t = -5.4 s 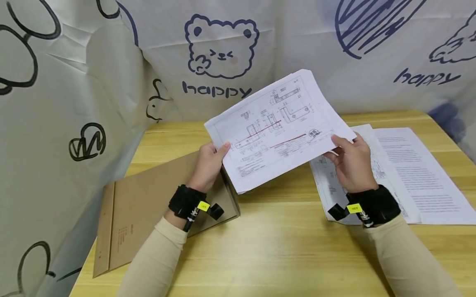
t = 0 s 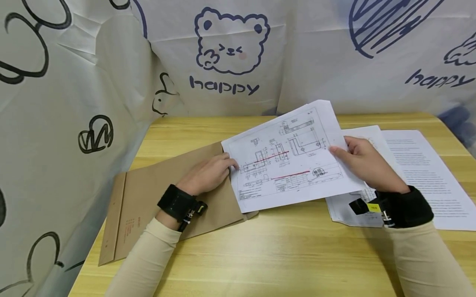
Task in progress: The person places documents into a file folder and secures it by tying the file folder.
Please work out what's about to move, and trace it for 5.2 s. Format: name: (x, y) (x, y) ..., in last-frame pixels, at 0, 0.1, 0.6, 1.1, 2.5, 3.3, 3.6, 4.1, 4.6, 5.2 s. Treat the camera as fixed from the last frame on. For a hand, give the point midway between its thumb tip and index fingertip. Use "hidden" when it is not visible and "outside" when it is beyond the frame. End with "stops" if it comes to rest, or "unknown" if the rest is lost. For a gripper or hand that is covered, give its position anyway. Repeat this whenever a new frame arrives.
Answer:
technical drawing sheets with red lines: (289, 158) (288, 158) (284, 162) (277, 163) (260, 173) (255, 175) (255, 175) (253, 176) (253, 177) (250, 179)
right hand: (326, 144) (327, 145) (321, 148) (314, 151) (286, 162) (273, 164) (271, 165) (262, 166) (257, 167) (250, 170)

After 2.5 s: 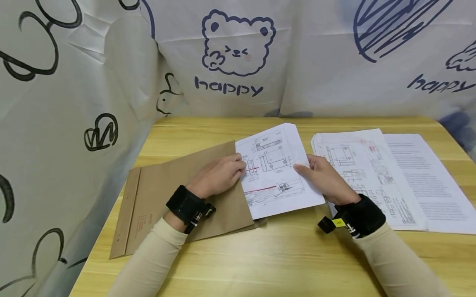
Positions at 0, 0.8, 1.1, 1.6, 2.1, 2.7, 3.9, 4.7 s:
technical drawing sheets with red lines: (263, 173) (258, 175) (258, 175) (256, 177) (256, 178) (254, 179) (252, 181) (249, 179)
right hand: (289, 163) (277, 164) (274, 165) (266, 167) (261, 167) (253, 171) (242, 178) (238, 181)

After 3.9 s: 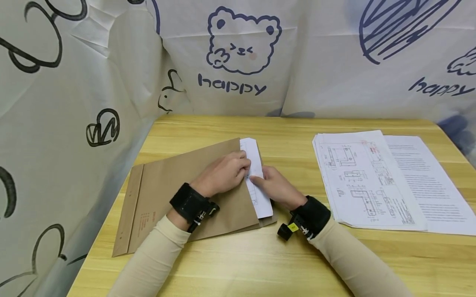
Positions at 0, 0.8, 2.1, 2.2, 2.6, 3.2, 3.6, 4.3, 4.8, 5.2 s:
left hand: (244, 172) (247, 172) (247, 172) (247, 173) (246, 179) (252, 178) (277, 177) (309, 186) (325, 188) (336, 185)
right hand: (245, 176) (241, 180) (233, 185) (236, 184) (264, 179) (312, 164) (323, 161) (351, 158) (375, 151) (391, 150)

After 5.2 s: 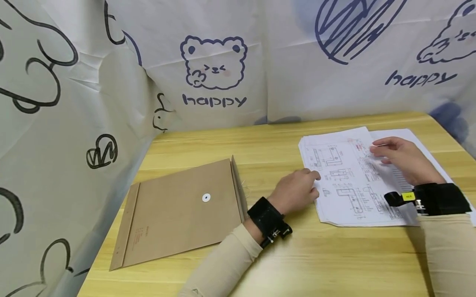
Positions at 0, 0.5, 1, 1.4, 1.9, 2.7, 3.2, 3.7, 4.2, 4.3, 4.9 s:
technical drawing sheets with red stamp: (350, 176) (350, 176) (350, 175) (351, 170) (344, 158) (318, 160) (306, 166) (301, 157) (289, 159) (288, 157) (268, 151)
left hand: (315, 184) (318, 188) (315, 193) (314, 193) (303, 169) (279, 154) (267, 155) (258, 158) (252, 161) (249, 160) (224, 152)
right hand: (370, 146) (374, 146) (376, 152) (374, 146) (367, 138) (344, 137) (331, 144) (329, 141) (316, 140) (314, 139) (303, 146)

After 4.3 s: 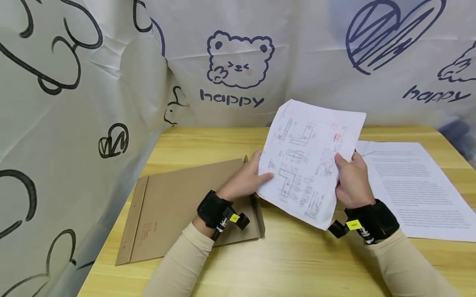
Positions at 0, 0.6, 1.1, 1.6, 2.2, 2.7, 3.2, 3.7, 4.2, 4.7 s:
technical drawing sheets with red stamp: (308, 162) (288, 154) (283, 172) (282, 185) (300, 168) (319, 156) (316, 169) (317, 170) (314, 172) (308, 178)
left hand: (269, 161) (243, 152) (241, 159) (240, 164) (228, 151) (243, 179) (248, 183) (245, 182) (249, 182) (249, 179)
right hand: (336, 145) (327, 151) (339, 145) (325, 156) (336, 152) (359, 147) (349, 152) (348, 153) (344, 155) (337, 158)

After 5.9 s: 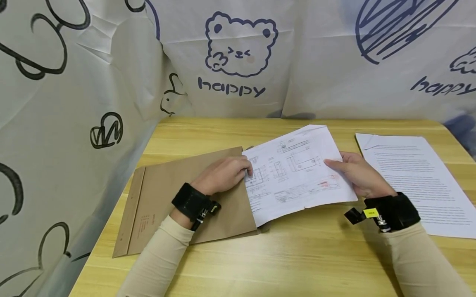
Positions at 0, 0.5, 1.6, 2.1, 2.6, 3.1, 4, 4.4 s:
technical drawing sheets with red stamp: (292, 178) (290, 173) (274, 177) (268, 179) (265, 180) (264, 181) (261, 182) (259, 182)
right hand: (321, 158) (321, 157) (301, 162) (292, 165) (285, 166) (279, 167) (267, 169) (262, 170)

